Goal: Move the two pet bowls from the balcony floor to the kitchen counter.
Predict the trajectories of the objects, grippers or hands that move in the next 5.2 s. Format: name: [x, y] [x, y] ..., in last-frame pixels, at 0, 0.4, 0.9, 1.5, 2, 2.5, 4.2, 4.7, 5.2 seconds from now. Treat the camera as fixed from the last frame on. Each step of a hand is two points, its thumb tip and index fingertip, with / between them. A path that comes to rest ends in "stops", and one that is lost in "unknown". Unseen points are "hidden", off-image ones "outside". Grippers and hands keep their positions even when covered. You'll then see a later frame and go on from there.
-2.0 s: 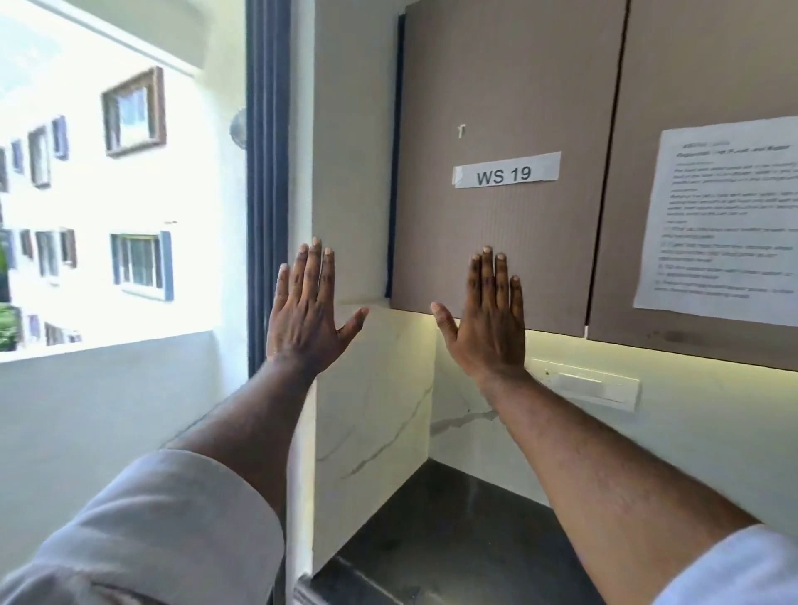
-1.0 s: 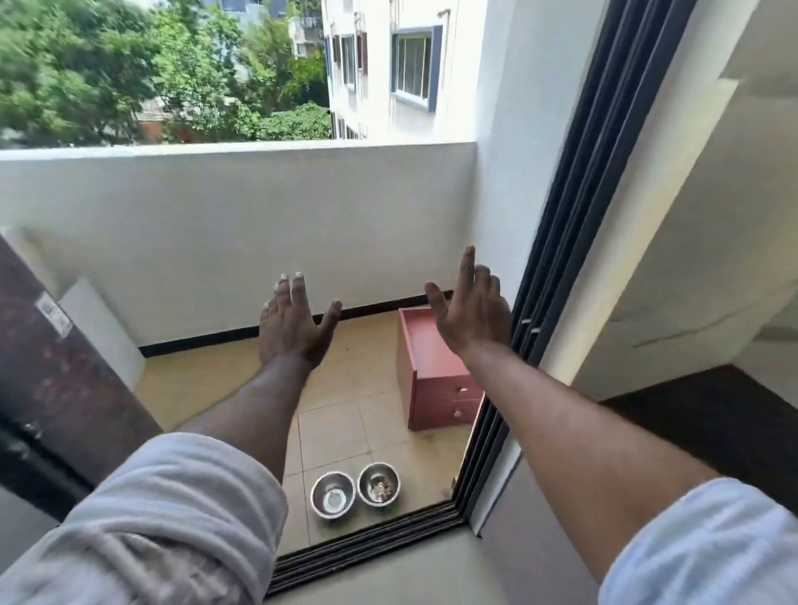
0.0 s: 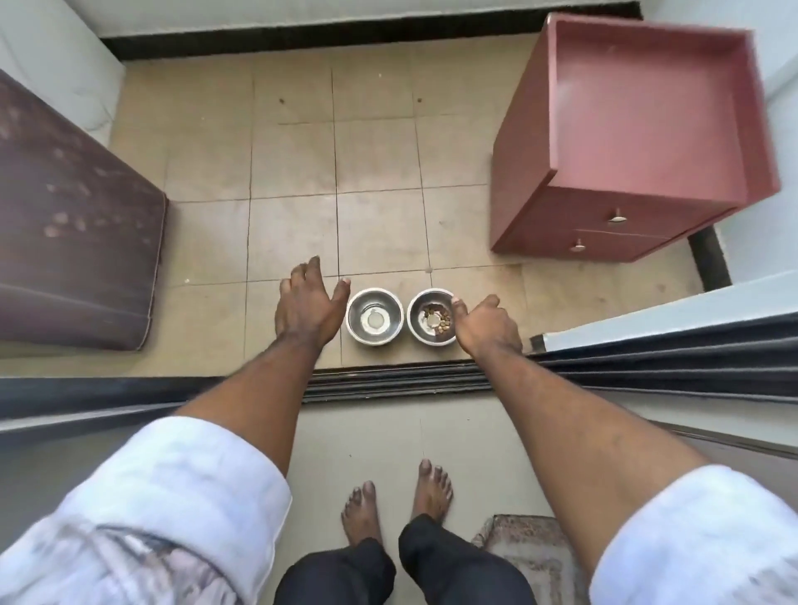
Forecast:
empty steel pet bowl: [374, 317] [374, 317] [374, 318] [364, 301] [349, 219] outside hidden hidden hidden
steel pet bowl with kibble: [433, 317] [433, 317] [436, 318] [439, 305] [494, 236] outside hidden hidden hidden
left hand: [341, 279]/[311, 258] [351, 331]/[334, 318] [358, 335]/[347, 330] [345, 326]/[336, 317] [314, 270]/[306, 252] [72, 49]/[132, 64] unknown
right hand: [459, 299]/[492, 305] [436, 322]/[452, 330] [436, 337]/[452, 336] [457, 326]/[459, 320] [516, 286]/[520, 269] outside unknown

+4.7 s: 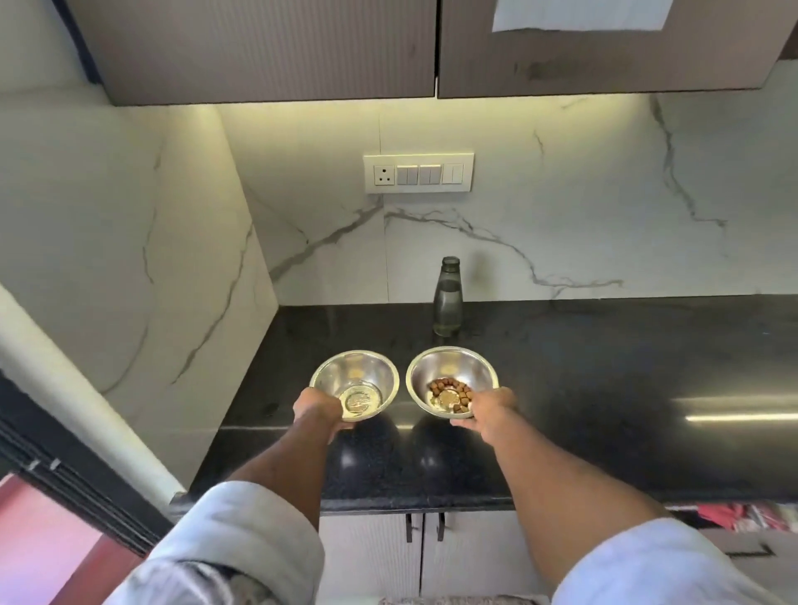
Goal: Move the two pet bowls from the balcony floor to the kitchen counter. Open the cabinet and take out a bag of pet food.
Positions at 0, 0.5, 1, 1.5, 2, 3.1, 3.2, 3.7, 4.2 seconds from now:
brown cabinet door labeled WS 19: [262, 50] [262, 50] [262, 50] [262, 50] [262, 50] outside outside outside hidden

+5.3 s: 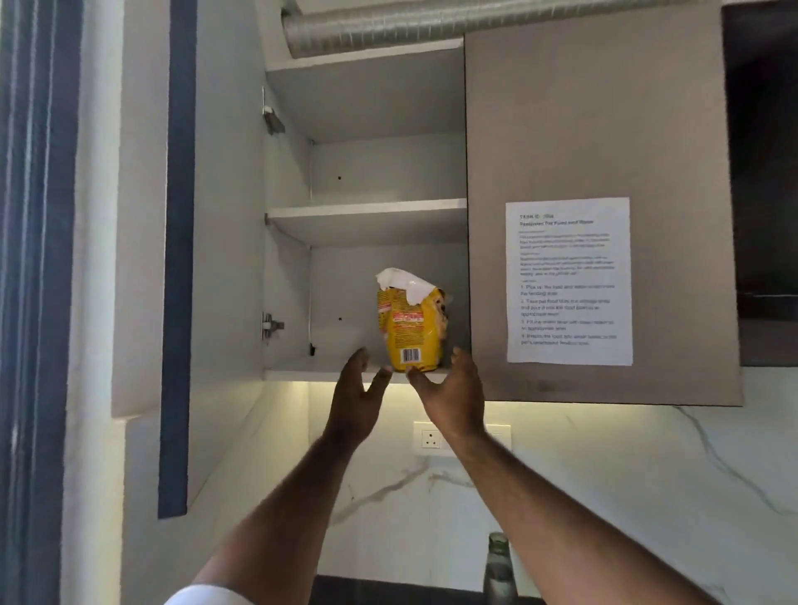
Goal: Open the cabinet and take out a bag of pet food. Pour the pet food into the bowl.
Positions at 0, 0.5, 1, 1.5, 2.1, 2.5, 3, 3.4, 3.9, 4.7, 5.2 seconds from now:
yellow pet food bag: [411, 322] [374, 303] [375, 307] [367, 319] [408, 351] [509, 463] outside outside outside outside outside
left hand: [387, 368]/[364, 350] [361, 333]/[354, 328] [355, 327]/[351, 325] [373, 320]/[367, 325] [410, 358]/[415, 339] [488, 462]/[488, 438] outside outside outside outside/[505, 568] [397, 536]/[335, 494]
right hand: [406, 368]/[441, 351] [376, 343]/[441, 325] [386, 341]/[446, 319] [399, 346]/[425, 322] [444, 391]/[454, 348] [518, 499]/[516, 443] outside outside outside outside/[649, 597] [446, 574]/[462, 477]

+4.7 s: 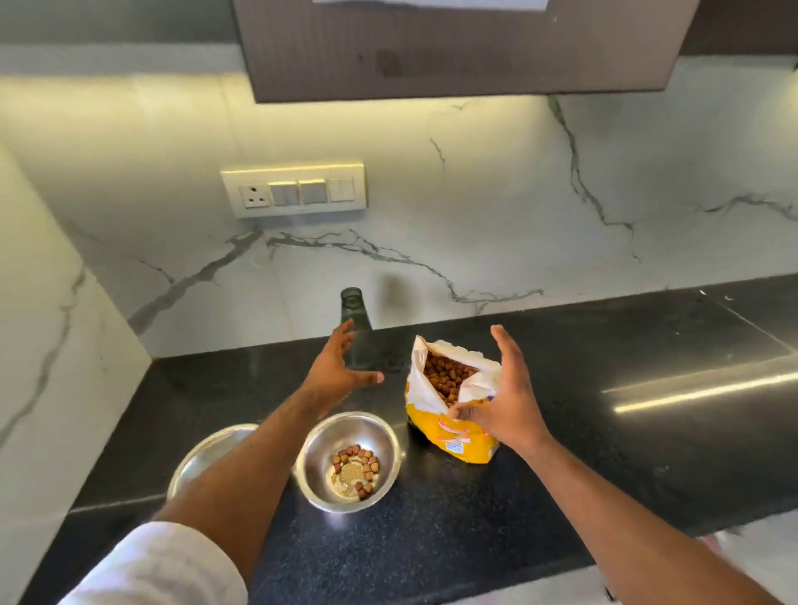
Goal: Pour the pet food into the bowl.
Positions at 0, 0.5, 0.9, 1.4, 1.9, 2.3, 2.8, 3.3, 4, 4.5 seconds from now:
brown cabinet door labeled WS 19: hidden hidden hidden hidden hidden hidden outside [148, 70] stops
left hand: [384, 381]/[353, 323] [119, 358]/outside unknown
right hand: [446, 408]/[490, 327] [145, 439]/[194, 249] unknown

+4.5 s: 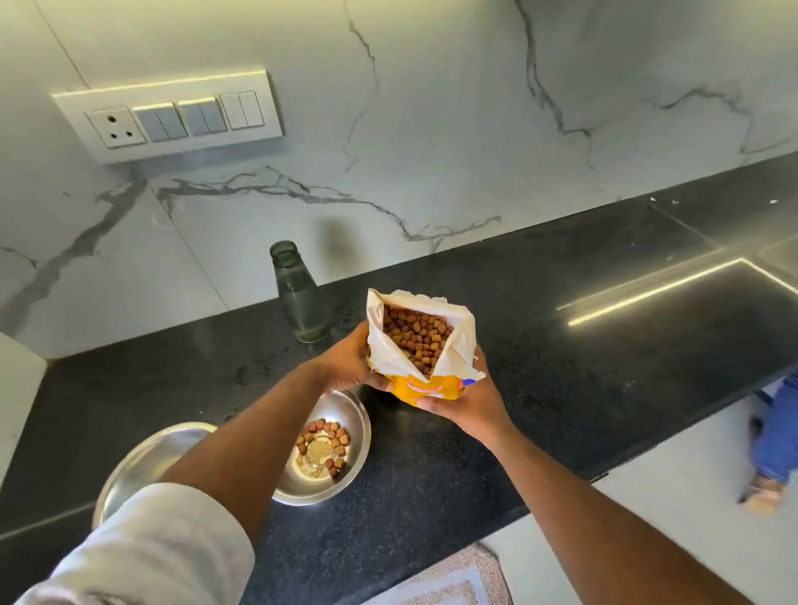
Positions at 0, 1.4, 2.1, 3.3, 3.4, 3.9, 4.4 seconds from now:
yellow pet food bag: [423, 349] [417, 393] [409, 395] [388, 394] [388, 395] [390, 393] [399, 390]
left hand: [388, 394]/[386, 328] [422, 435]/[395, 383] [444, 429]/[418, 392] [424, 423]/[410, 390] [423, 424]/[410, 390] [427, 424]/[414, 389] [433, 414]/[420, 388]
right hand: [416, 399]/[450, 338] [457, 436]/[417, 352] [429, 412]/[372, 355] [395, 402]/[355, 354] [395, 404]/[355, 354] [397, 401]/[357, 351] [406, 400]/[363, 350]

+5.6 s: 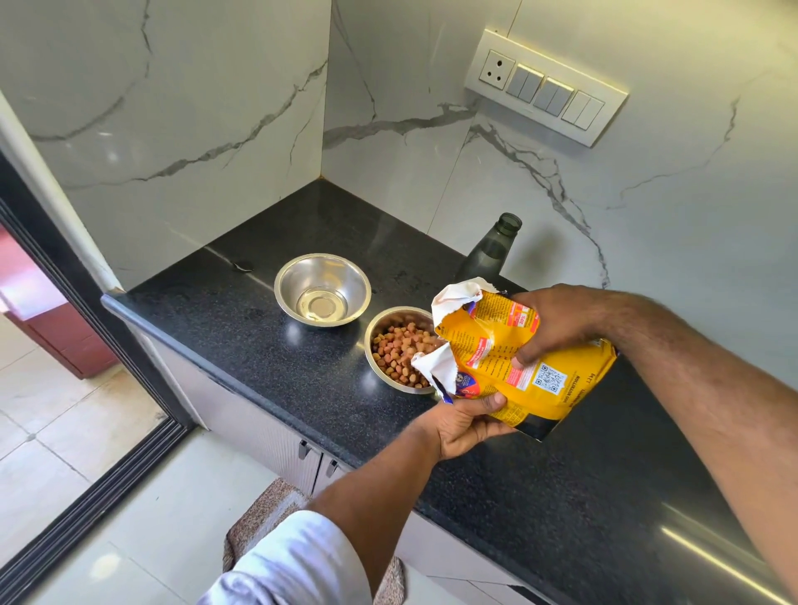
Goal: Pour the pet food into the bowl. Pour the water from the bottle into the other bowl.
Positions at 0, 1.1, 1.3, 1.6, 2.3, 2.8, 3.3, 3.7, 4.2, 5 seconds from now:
yellow pet food bag: [512, 358] [508, 352] [512, 361] [516, 373] [532, 393] [551, 394] [550, 392] [552, 395] [560, 393] [560, 393]
left hand: [518, 400]/[516, 380] [511, 394]/[511, 374] [515, 403]/[513, 384] [503, 416]/[508, 393] [504, 427]/[510, 386] [519, 410]/[519, 363] [519, 397]/[520, 356] [516, 404]/[519, 348] [491, 378]/[501, 325] [443, 269]/[431, 238]
right hand: [508, 368]/[501, 317] [503, 358]/[499, 313] [511, 372]/[507, 326] [525, 396]/[520, 343] [540, 438]/[557, 376] [548, 434]/[571, 389] [538, 433]/[568, 398] [544, 441]/[582, 400] [600, 462]/[646, 388] [490, 234]/[545, 239]

